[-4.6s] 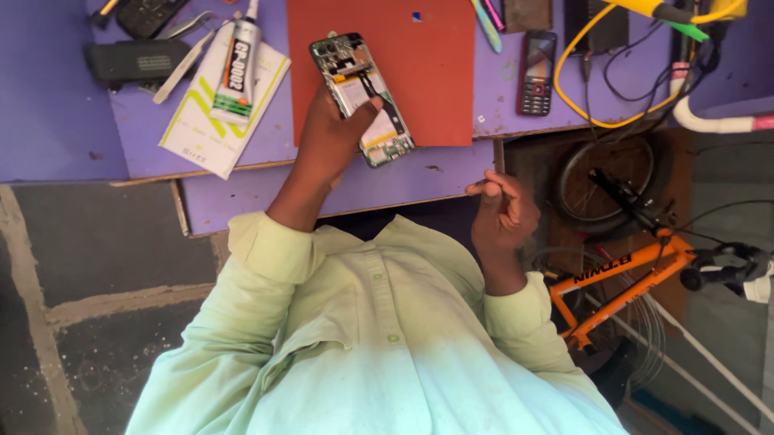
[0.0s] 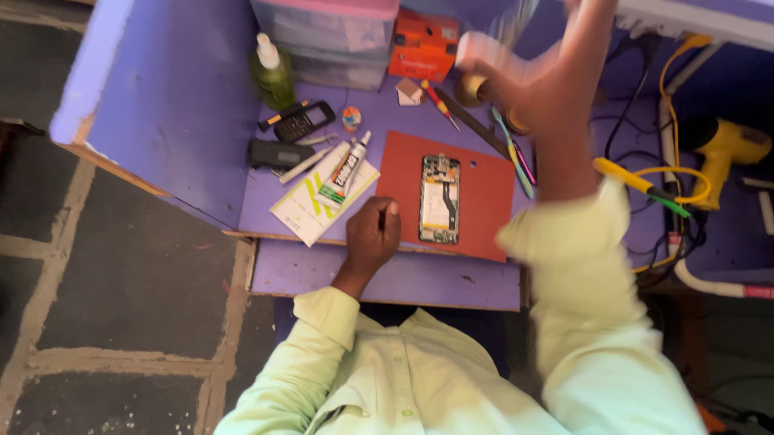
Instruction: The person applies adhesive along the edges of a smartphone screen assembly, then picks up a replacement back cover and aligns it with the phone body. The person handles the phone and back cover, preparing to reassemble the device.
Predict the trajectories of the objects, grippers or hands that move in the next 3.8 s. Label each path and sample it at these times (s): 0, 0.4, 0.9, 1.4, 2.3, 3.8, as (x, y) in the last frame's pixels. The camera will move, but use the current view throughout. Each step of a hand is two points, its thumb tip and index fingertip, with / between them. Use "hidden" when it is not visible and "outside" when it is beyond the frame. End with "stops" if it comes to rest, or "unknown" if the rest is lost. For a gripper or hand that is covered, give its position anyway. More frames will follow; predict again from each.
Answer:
black phone housing frame: (514, 24) (411, 176) (407, 192) (412, 171) (402, 186) (395, 190)
yellow-green rubber band: hidden (379, 147) (382, 172) hidden hidden (387, 145)
left hand: (395, 204)/(393, 205) (344, 216)/(346, 214) (326, 234)/(330, 233) (343, 237)/(348, 239) (376, 211)/(380, 212) (417, 233)/(415, 225)
right hand: (454, 51)/outside (425, 224)/(478, 169) (422, 215)/(442, 197) (437, 184)/(431, 201) (461, 199)/(438, 222) (418, 247)/(430, 226)

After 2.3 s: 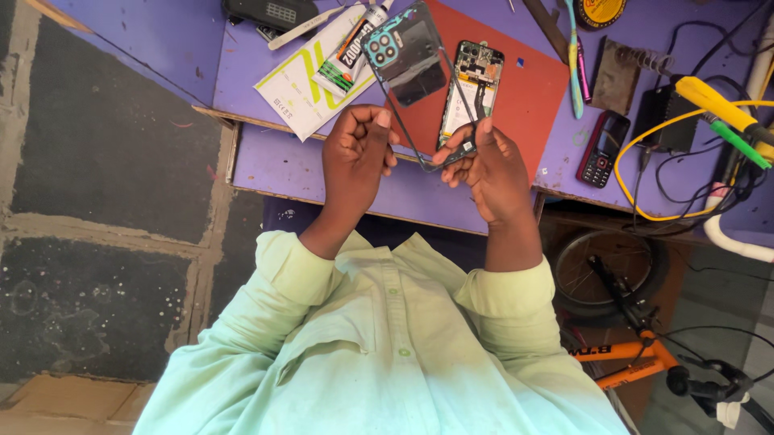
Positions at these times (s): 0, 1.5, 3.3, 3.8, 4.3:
black phone housing frame: (421, 89) (412, 94) (371, 129) (379, 132) (401, 117)
left hand: (383, 118)/(388, 121) (431, 157)/(431, 145) (372, 163)/(375, 154) (378, 166)/(382, 158) (391, 157)/(398, 145)
right hand: (493, 119)/(457, 144) (430, 174)/(451, 150) unknown

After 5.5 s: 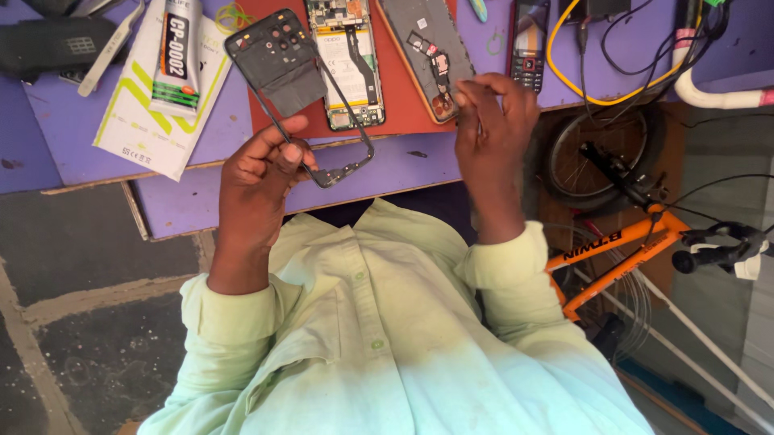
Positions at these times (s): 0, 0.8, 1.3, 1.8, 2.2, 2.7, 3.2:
black phone housing frame: (300, 99) (318, 114) (319, 118) (323, 122) (341, 158) (340, 134) (329, 146)
gray phone back cover with orange rim: (423, 48) (408, 39) stops
left hand: (297, 149)/(303, 123) (317, 171)/(326, 140) (321, 178)/(332, 147) (326, 180)/(336, 150) (344, 201)/(354, 174) (341, 188)/(354, 161) (337, 214)/(346, 179)
right hand: (453, 99)/(464, 80) (425, 83)/(429, 79) (424, 76)/(428, 73) (399, 80)/(405, 82) (392, 127)/(388, 117) (388, 116)/(399, 87) (373, 126)/(376, 103)

